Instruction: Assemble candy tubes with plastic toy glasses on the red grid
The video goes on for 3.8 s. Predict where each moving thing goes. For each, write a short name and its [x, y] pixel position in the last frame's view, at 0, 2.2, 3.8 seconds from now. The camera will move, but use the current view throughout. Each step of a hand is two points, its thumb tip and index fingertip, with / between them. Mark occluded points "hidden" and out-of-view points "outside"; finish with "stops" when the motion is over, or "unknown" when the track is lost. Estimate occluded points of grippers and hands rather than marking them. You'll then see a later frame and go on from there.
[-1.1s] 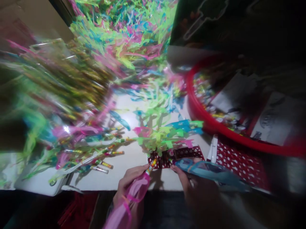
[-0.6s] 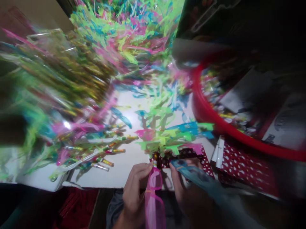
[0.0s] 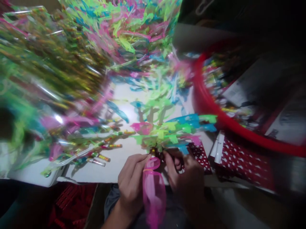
green toy glasses with candy tube: hidden [110, 147] [205, 168]
left hand: [151, 168]/[153, 159] outside/[50, 201] [125, 167]/[128, 153]
right hand: [167, 151]/[168, 157] [112, 154]/[105, 142] [185, 176]/[179, 176]

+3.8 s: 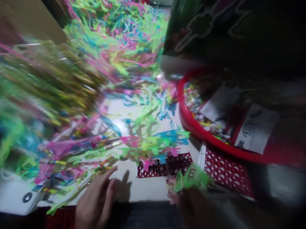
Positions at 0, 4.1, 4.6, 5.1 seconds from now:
green toy glasses with candy tube: hidden hidden [169, 201] [196, 183]
right hand: [173, 189]/[169, 189] [113, 172]/[105, 166] [152, 179]/[150, 173] [164, 176]/[162, 175]

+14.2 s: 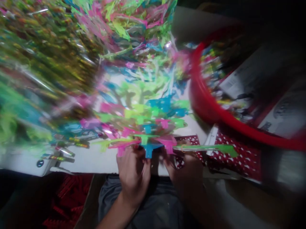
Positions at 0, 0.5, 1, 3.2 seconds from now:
green toy glasses with candy tube: [206, 149] [187, 142] [190, 144] [161, 145]
left hand: [143, 154]/[146, 156] [147, 158]/[148, 136] [165, 182]/[204, 160] [155, 153]/[171, 139]
right hand: [166, 151]/[166, 157] [166, 151]/[167, 150] [173, 150]/[172, 151] [163, 151]/[166, 139]

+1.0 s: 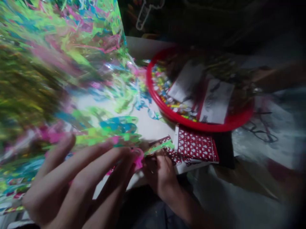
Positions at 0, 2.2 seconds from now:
green toy glasses with candy tube: [160, 148] [137, 155]
left hand: [123, 194]/[144, 165] [117, 169]/[126, 152]
right hand: [146, 158]/[147, 158] [140, 161]/[141, 148]

